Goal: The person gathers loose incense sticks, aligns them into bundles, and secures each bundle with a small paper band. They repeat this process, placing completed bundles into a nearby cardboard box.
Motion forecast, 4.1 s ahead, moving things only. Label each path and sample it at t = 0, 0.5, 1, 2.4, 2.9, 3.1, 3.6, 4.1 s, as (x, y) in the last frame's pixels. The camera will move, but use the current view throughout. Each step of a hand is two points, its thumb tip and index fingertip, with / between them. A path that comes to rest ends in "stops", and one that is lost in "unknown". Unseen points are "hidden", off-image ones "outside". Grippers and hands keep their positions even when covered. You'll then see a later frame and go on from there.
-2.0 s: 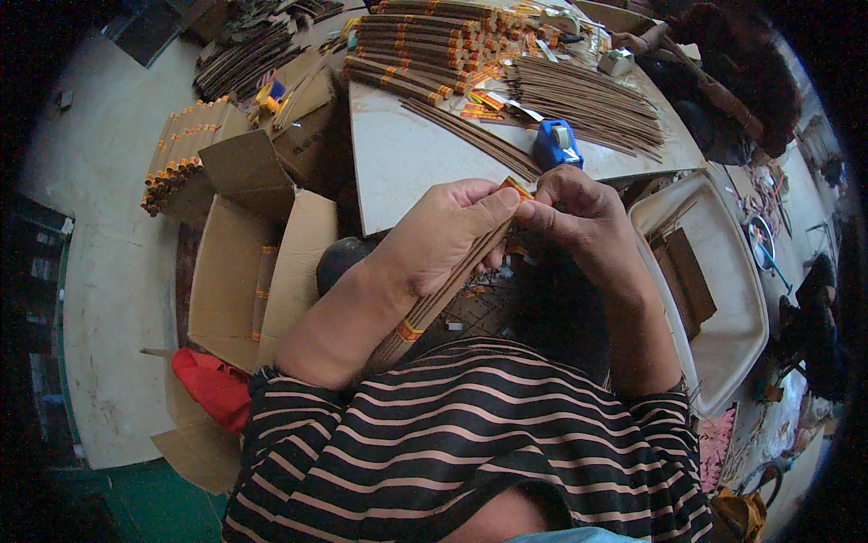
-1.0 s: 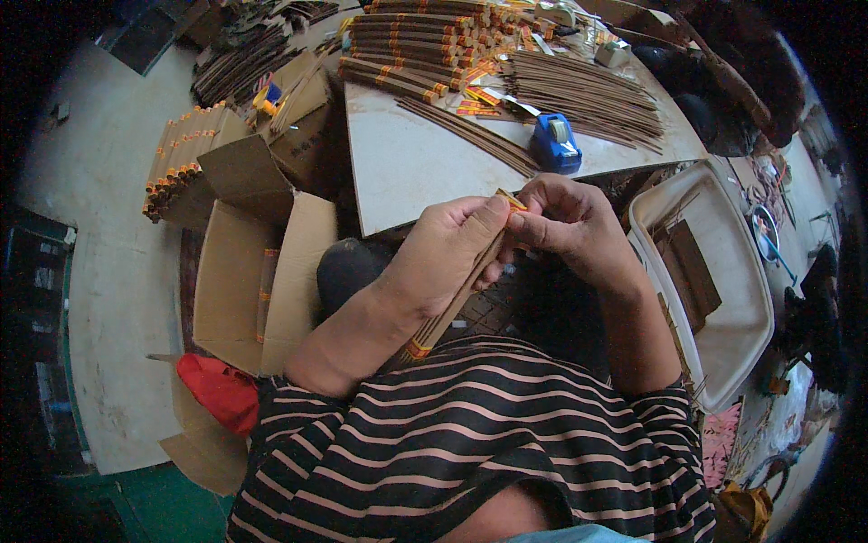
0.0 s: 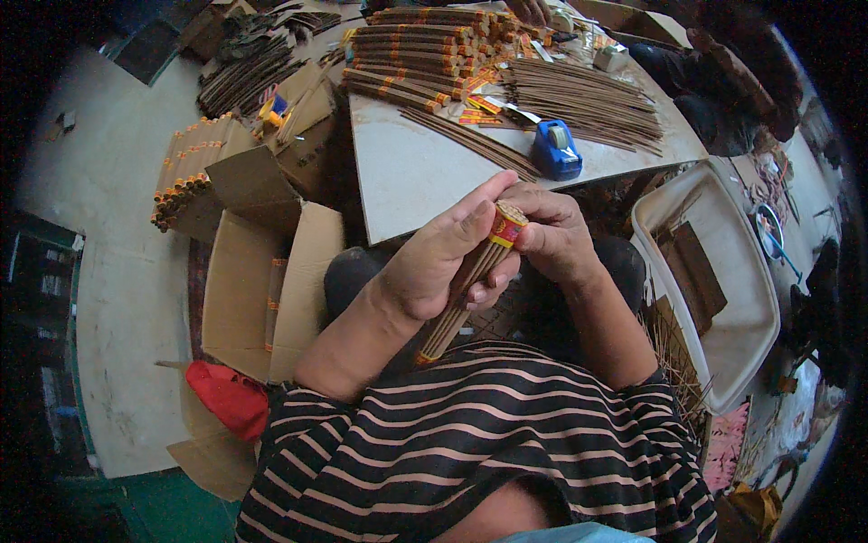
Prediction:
banded incense stick bundle: (464, 292) (376, 148) (385, 115) (383, 126) (389, 135) (393, 154) (394, 180) (401, 378)
left hand: (480, 195)/(513, 183) (323, 58)/(357, 47) (307, 73)/(308, 72) (367, 43)/(345, 26) (390, 51)/(354, 31) (405, 76)/(377, 61) (442, 149)/(408, 80) (482, 309)/(487, 295)
right hand: (516, 242)/(495, 213) (517, 183)/(503, 188) (434, 201)/(426, 191) (366, 163)/(370, 132) (374, 161)/(375, 137) (369, 170)/(373, 140) (428, 204)/(434, 136) (465, 260)/(474, 259)

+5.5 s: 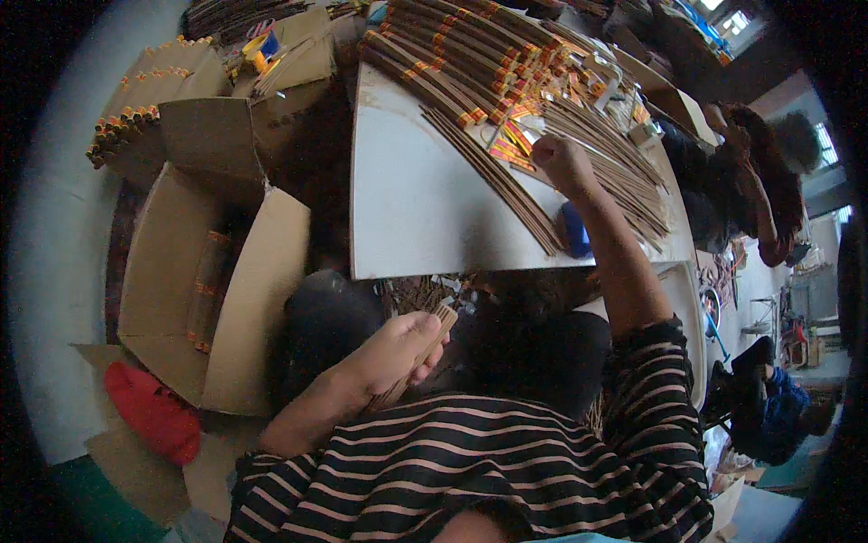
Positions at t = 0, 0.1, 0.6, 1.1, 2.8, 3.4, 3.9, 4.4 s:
banded incense stick bundle: (404, 373) (401, 362) (395, 348) (397, 358) (403, 461) (407, 460) (414, 463) (423, 461)
red and yellow paper band: hidden hidden (524, 128) (536, 117) (483, 382) (478, 381) (483, 379) (487, 390)
left hand: (436, 318)/(444, 343) (430, 310)/(439, 336) (423, 297)/(434, 324) (427, 307)/(437, 333) (464, 384)/(473, 389) (467, 389)/(481, 377) (480, 394)/(488, 396) (471, 383)/(476, 406)
right hand: (527, 159)/(535, 154) (522, 151)/(534, 145) (531, 141)/(534, 144) (547, 133)/(547, 138) (489, 396)/(484, 389) (483, 390)/(487, 387) (484, 392)/(491, 389) (488, 397)/(494, 391)

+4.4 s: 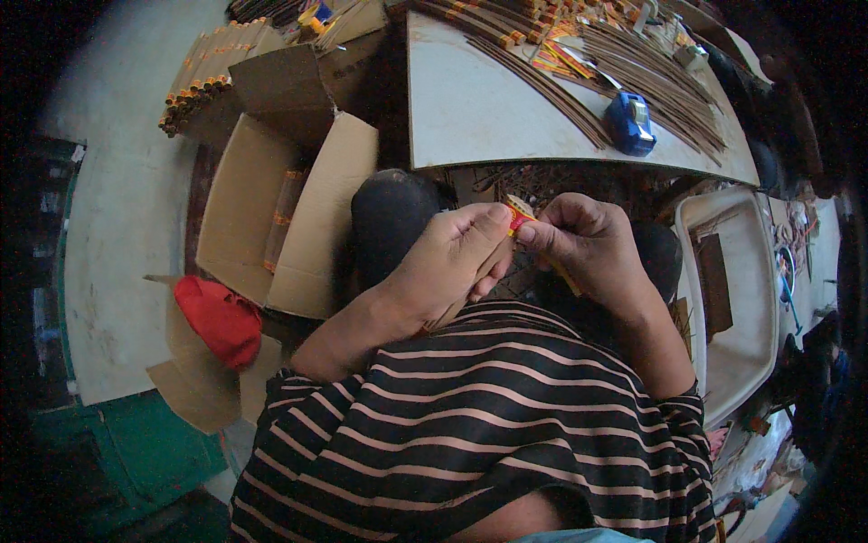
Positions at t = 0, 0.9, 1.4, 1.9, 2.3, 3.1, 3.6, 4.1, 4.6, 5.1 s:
banded incense stick bundle: (454, 301) (509, 276) (532, 288) (528, 294) (524, 297) (515, 302) (490, 280) (487, 286) (498, 282) (506, 280)
red and yellow paper band: (522, 225) (544, 230) (567, 251) (568, 262) (563, 266) (573, 283) (546, 234) (541, 220) (552, 228) (561, 225)
left hand: (501, 208)/(513, 247) (537, 235)/(533, 206) (566, 261)/(544, 193) (567, 257)/(542, 208) (560, 251)/(548, 208) (554, 246)/(568, 231) (537, 225)/(526, 194) (539, 221)/(539, 221) (542, 209)/(555, 232) (560, 223)/(564, 236)
right hand: (522, 229)/(534, 238) (547, 247)/(549, 241) (567, 273)/(558, 259) (571, 269)/(562, 248) (568, 271)/(565, 250) (582, 283)/(564, 273) (586, 266)/(592, 231) (547, 233)/(550, 240) (556, 240)/(555, 213) (564, 242)/(569, 219)

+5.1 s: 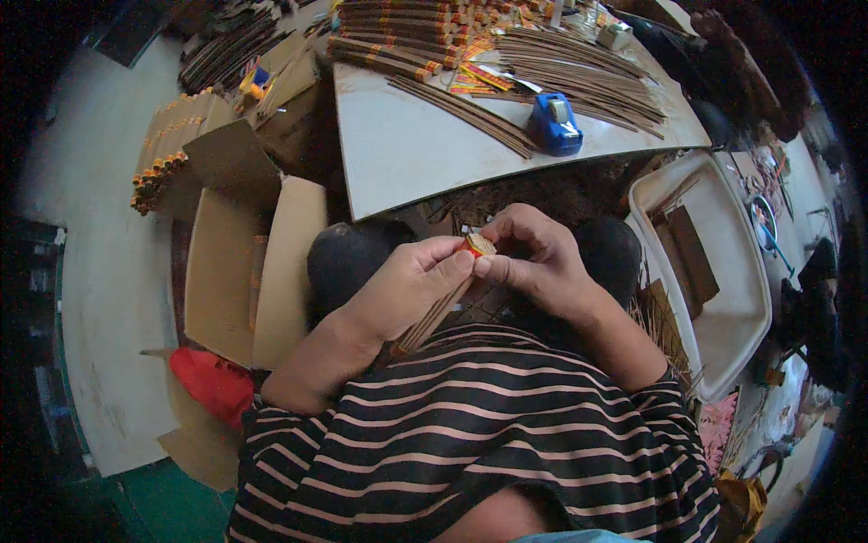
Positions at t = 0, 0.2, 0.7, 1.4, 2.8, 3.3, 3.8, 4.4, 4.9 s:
banded incense stick bundle: (431, 315) (444, 302) (478, 165) (507, 152) (378, 276) (364, 310) (378, 316) (390, 318) (395, 315)
red and yellow paper band: (475, 251) (484, 243) (529, 78) (556, 81) (448, 153) (416, 186) (426, 199) (437, 208) (441, 210)
left hand: (470, 250)/(484, 260) (479, 243)/(491, 263) (525, 71)/(532, 95) (556, 74)/(559, 92) (437, 145)/(456, 167) (407, 183)/(430, 199) (412, 199)/(438, 220) (418, 200)/(447, 231) (416, 201)/(446, 231)
right hand: (478, 268)/(484, 243) (489, 259)/(496, 239) (566, 130)/(572, 140) (580, 139)/(579, 144) (473, 180)/(484, 176) (430, 202)/(446, 196) (430, 213)/(457, 215) (437, 224)/(461, 222) (441, 225)/(463, 213)

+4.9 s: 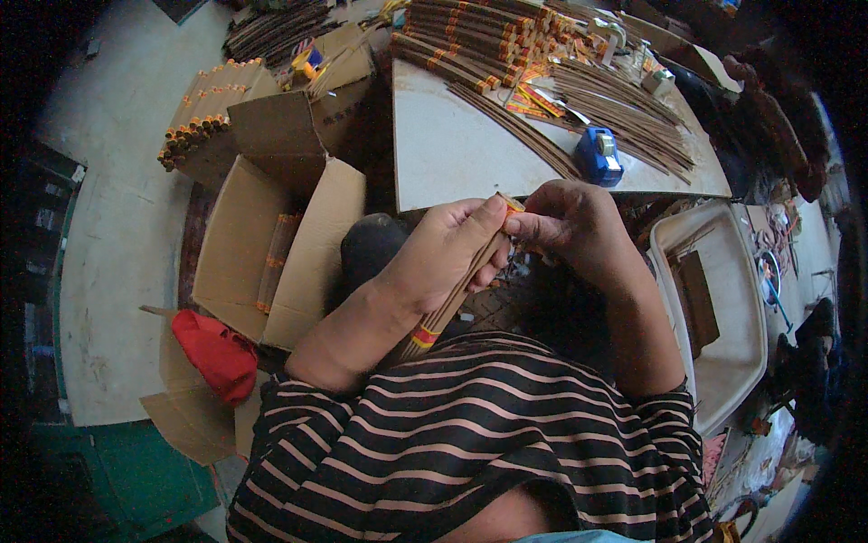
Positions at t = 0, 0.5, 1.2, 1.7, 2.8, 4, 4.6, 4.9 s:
banded incense stick bundle: (450, 301) (461, 292) (403, 97) (422, 96) (286, 249) hidden hidden hidden
red and yellow paper band: (511, 210) (510, 218) (437, 68) (399, 9) (296, 206) hidden hidden hidden
left hand: (496, 197)/(512, 231) (486, 190)/(530, 210) outside/(406, 1) (433, 75)/(422, 72) (291, 251)/(290, 246) (432, 122)/(436, 122) (483, 144)/(486, 147) (483, 148)/(486, 150)
right hand: (510, 224)/(525, 218) (521, 224)/(510, 201) (558, 179)/(551, 172) (565, 191)/(560, 185) (520, 192)/(522, 189) (649, 162)/(658, 145) (630, 136)/(629, 118) (622, 130)/(628, 121)

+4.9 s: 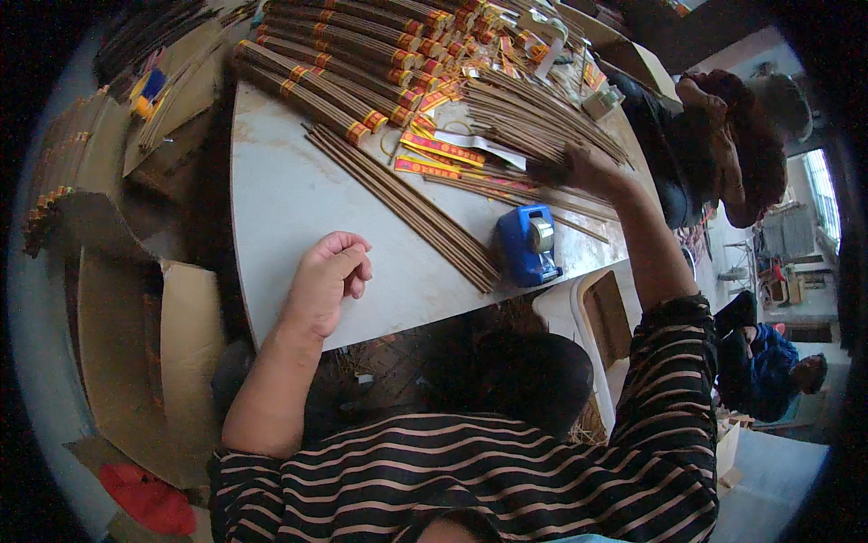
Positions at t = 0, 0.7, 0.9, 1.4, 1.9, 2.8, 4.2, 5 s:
bunch of loose incense sticks: (549, 125) (579, 122) (621, 123) (270, 317) (247, 257) (223, 372) (232, 359) (247, 354)
left hand: (361, 249)/(365, 249) (360, 251)/(364, 252) (374, 253)/(377, 250) (367, 272)/(205, 138) (303, 247)/(290, 137) (154, 194)/(181, 207) (226, 311)/(242, 214) (224, 296)/(249, 206)
right hand: (553, 175)/(561, 160) (593, 141)/(596, 137) (611, 143)/(609, 128) (329, 308)/(321, 257) (271, 263)/(271, 228) (269, 381)/(287, 363) (326, 353)/(295, 367) (333, 339)/(292, 354)

